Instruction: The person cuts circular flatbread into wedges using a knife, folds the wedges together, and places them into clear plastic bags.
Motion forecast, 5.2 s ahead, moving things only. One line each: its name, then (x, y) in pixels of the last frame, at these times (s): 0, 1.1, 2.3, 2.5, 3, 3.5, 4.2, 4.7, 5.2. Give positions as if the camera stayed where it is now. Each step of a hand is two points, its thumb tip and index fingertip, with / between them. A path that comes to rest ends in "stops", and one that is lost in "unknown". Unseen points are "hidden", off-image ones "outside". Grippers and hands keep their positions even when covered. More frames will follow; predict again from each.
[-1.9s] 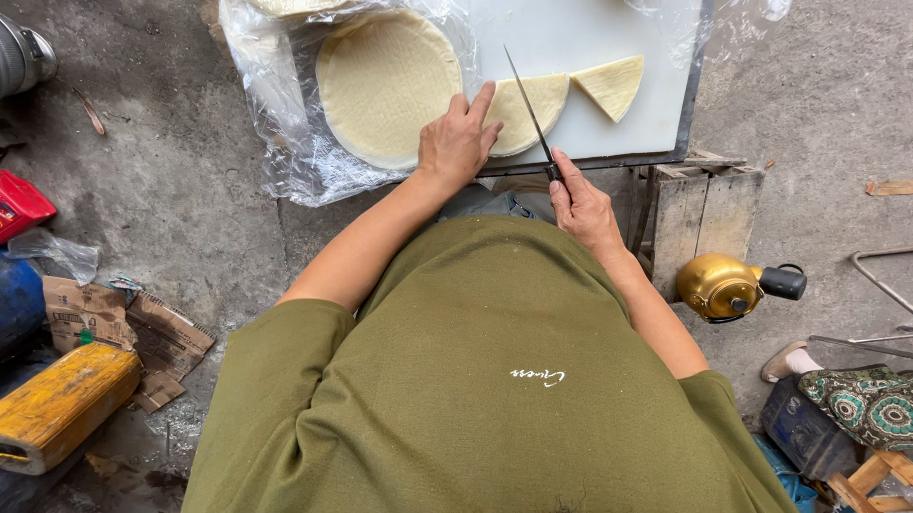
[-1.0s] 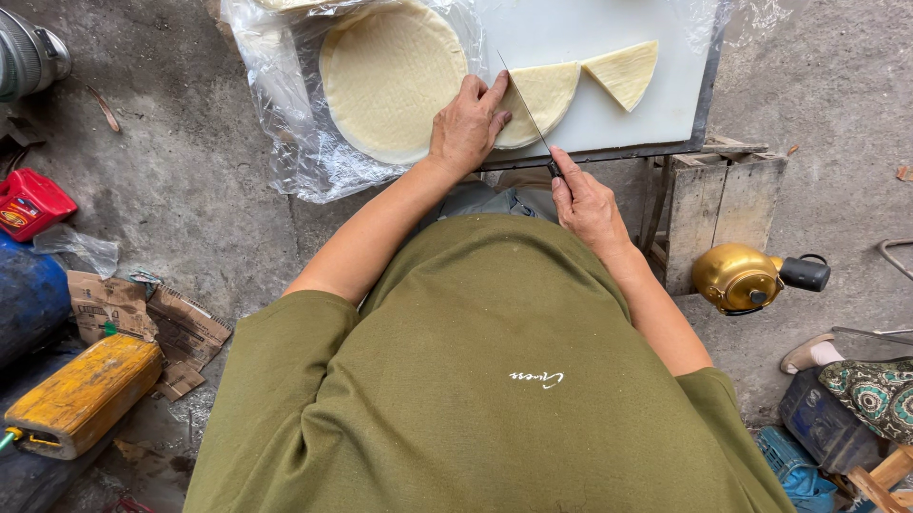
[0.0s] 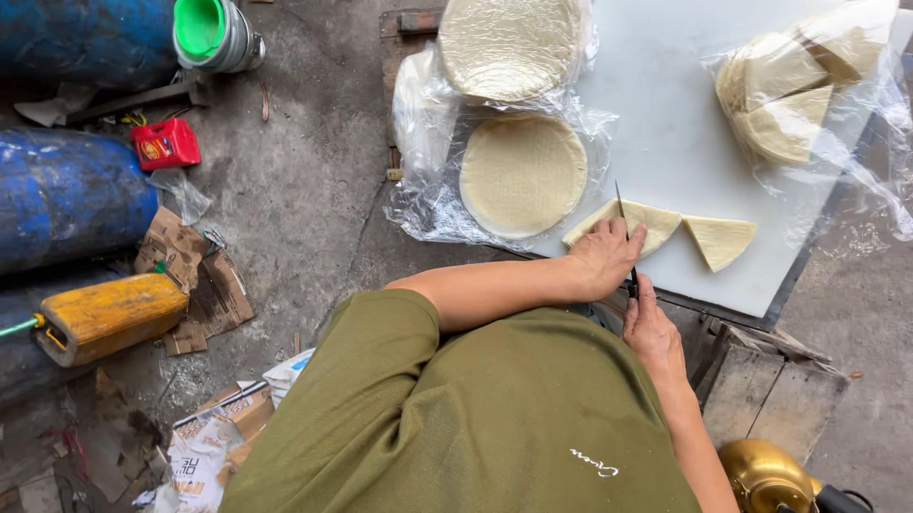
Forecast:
knife with wooden handle: (628, 256) (623, 250) (628, 296) (647, 353) (637, 250) (627, 252) (632, 256) (622, 275) (619, 268)
flatbread wedge: (591, 225) (591, 225) (591, 225) (591, 225) (597, 239) stops
left hand: (617, 258)/(640, 220) (600, 250)/(633, 218) (589, 245)/(627, 209) (587, 244)/(626, 215) (590, 238)/(579, 207) (591, 224)/(574, 205) (594, 215)/(582, 200) stops
right hand: (630, 300)/(643, 271) (618, 284)/(639, 294) (628, 337)/(653, 350) (646, 378)/(672, 391) (631, 299)/(656, 280) (627, 307)/(626, 270) (626, 307)/(638, 282) (620, 308)/(623, 285) (618, 299)/(620, 280)

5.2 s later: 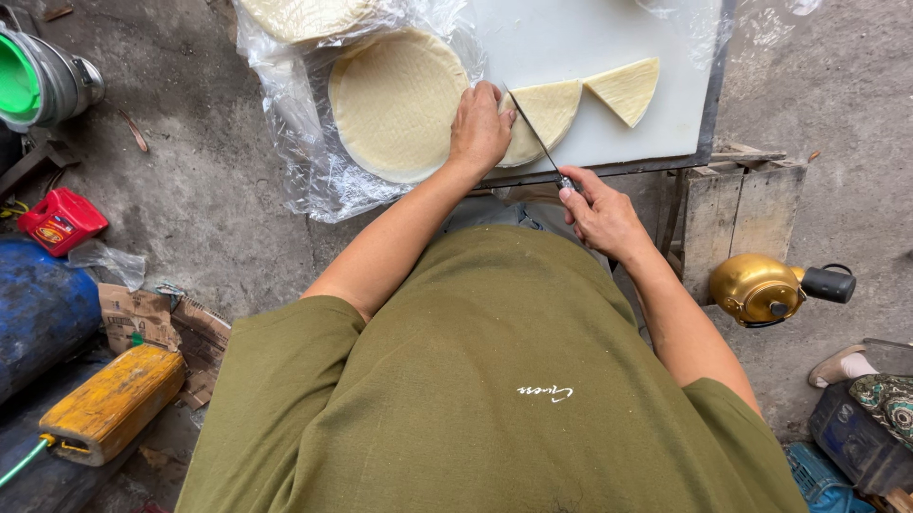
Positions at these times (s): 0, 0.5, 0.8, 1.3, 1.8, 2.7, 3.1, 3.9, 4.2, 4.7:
knife with wooden handle: (551, 160) (589, 167) (552, 86) (527, 1) stops
flatbread wedge: (628, 90) (628, 90) (628, 90) (628, 90) (628, 90) (639, 68) (647, 64) (580, 102) stops
flatbread wedge: (521, 143) (512, 145) (498, 150) (525, 138) (535, 119) (520, 137) (520, 137) (520, 137) (520, 137) hidden
left hand: (512, 112)/(496, 97) (507, 116)/(494, 106) (494, 132)/(484, 116) (503, 116)/(500, 101) (510, 99)/(505, 95) (523, 111)/(511, 96) (507, 108)/(496, 95) (552, 103)/(539, 55) (550, 97)/(547, 68) (554, 79)/(541, 56)
right hand: (562, 192)/(560, 171) (611, 223)/(615, 187) (573, 147)/(573, 111) (575, 32)/(573, 2) (555, 112)/(569, 84) (633, 65)/(668, 60) (642, 58)/(673, 50) (587, 93)/(606, 73) (577, 98)/(583, 88) (587, 86)/(593, 86)

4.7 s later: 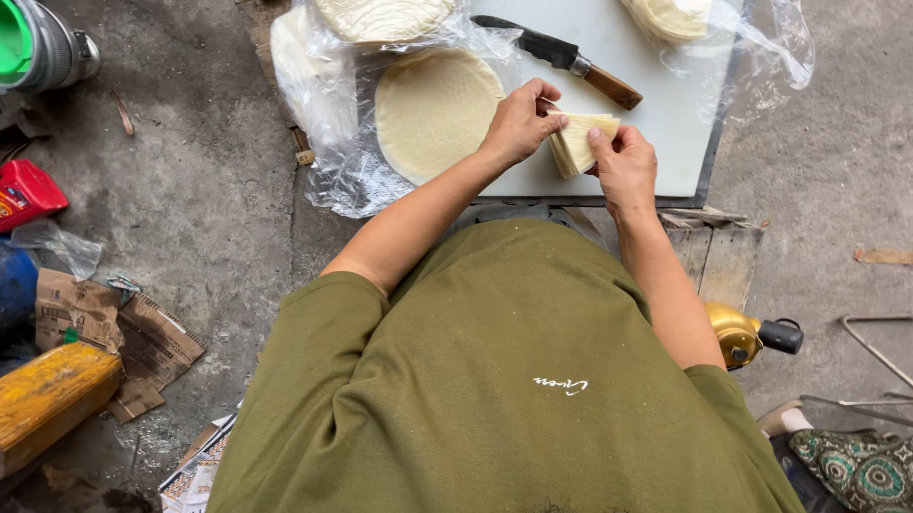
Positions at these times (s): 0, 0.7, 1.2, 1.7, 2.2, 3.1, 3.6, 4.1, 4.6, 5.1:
flatbread wedge: (582, 140) (573, 135) (575, 140) (591, 151) (734, 140) (838, 127) (860, 108) (847, 50) outside outside
clear plastic bag of flatbread wedges: (692, 23) (692, 23) (692, 23) (692, 23) (692, 23) outside outside outside outside outside
left hand: (564, 118)/(554, 98) (556, 138)/(546, 100) (550, 156)/(550, 119) (559, 175)/(582, 135) (697, 162)/(690, 138) (738, 78)/(782, 42) (749, 65)/(786, 33) (753, 60)/(779, 24) (773, 58)/(804, 20) (741, 71)/(792, 40)
right hand: (594, 127)/(597, 129) (568, 140)/(592, 129) (555, 150)/(579, 134) (569, 170)/(588, 132) (757, 186)/(709, 130) (812, 129)/(785, 113) (812, 111)/(776, 92) (786, 57)/(742, 41) (805, 1)/outside (737, 8)/outside

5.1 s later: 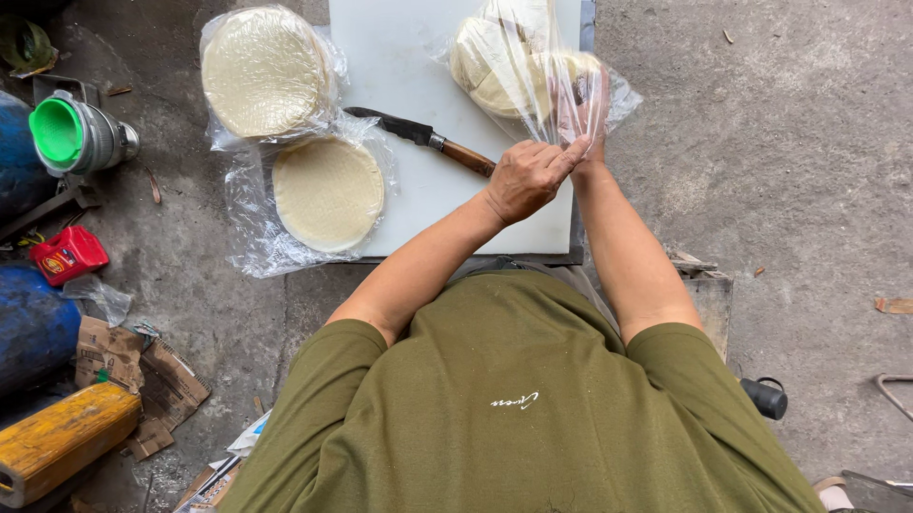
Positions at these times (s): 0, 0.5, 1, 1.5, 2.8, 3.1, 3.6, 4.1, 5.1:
flatbread wedge: (566, 76) (582, 108) (576, 98) (577, 103) (560, 74) (556, 75) (525, 108) (525, 108) (551, 107)
clear plastic bag of flatbread wedges: (519, 67) (509, 69) (508, 71) (509, 65) (503, 65) (499, 67) (490, 75) (489, 81) (504, 93)
left hand: (557, 159)/(586, 133) (552, 159)/(578, 132) (579, 157)/(586, 133) (578, 154)/(594, 137) (556, 163)/(573, 149) (559, 169)/(571, 159) (525, 195)/(531, 192) (520, 197)/(532, 174) (554, 199)/(557, 167)
right hand: (591, 86)/(577, 69) (591, 114)/(602, 104) (593, 107)/(580, 93) (592, 116)/(575, 98) (549, 99)/(549, 85) (533, 112)/(537, 96) (540, 198)/(547, 169) (569, 141)/(569, 132) (594, 125)/(580, 125)

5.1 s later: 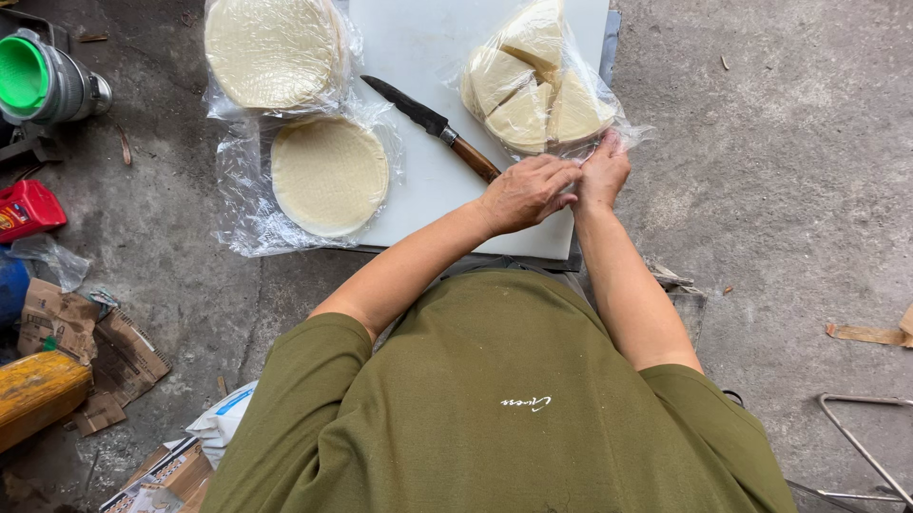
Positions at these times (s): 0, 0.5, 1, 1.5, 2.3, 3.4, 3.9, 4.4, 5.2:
clear plastic bag of flatbread wedges: (536, 88) (567, 83) (518, 133) (481, 235) (457, 253) (516, 66) (548, 55) (549, 72) (549, 72)
thin round flatbread: (330, 175) (330, 175) (330, 175) (330, 175) (330, 175) (330, 175) (330, 175) (330, 175) (357, 182)
left hand: (570, 204)/(577, 171) (578, 168)/(585, 99) (450, 100)/(491, 79) (389, 135)/(499, 158) (410, 169)/(482, 195) (474, 1)/(500, 11) outside/(515, 5) (416, 152)/(404, 133) (351, 205)/(314, 186)
right hand: (611, 132)/(596, 130) (646, 64)/(616, 70) (552, 62)/(525, 88) (605, 161)/(589, 172) (528, 206)/(497, 175) (570, 65)/(565, 23) (565, 46)/outside (531, 96)/(544, 66) (405, 177)/(415, 164)

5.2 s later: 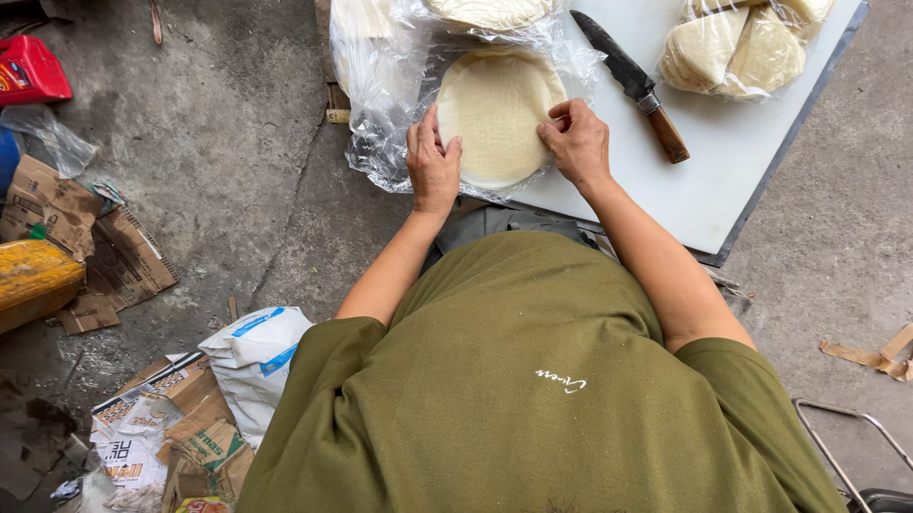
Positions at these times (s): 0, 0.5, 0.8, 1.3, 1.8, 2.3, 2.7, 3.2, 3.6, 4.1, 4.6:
knife with wooden handle: (635, 83) (635, 83) (635, 83) (635, 83) (624, 81) (645, 109) (633, 67) stops
thin round flatbread: (501, 117) (552, 130) (612, 156) (641, 187) (669, 207) (679, 192) (674, 169) (683, 162) stops
thin round flatbread: hidden (498, 108) (498, 108) (498, 108) (498, 108) (498, 108) (498, 108) (498, 108) (517, 123) (528, 120) (525, 133)
left hand: (461, 140)/(432, 104) (535, 163)/(524, 128) (510, 144)/(505, 117) (570, 140)/(580, 123) (649, 130)/(658, 118) (640, 170)/(658, 162) (617, 100)/(635, 96) (490, 119)/(474, 84) (468, 128)/(457, 113) (474, 140)/(477, 142) (480, 161)/(477, 161)
right hand: (541, 127)/(554, 116) (573, 136)/(567, 122) (652, 165)/(654, 160) (687, 189)/(694, 188) (715, 203)/(722, 202) (724, 171)/(733, 172) (722, 137)/(725, 142) (732, 157)/(758, 147) (526, 156)/(526, 136) (489, 138)/(489, 135) (501, 85)/(502, 98)

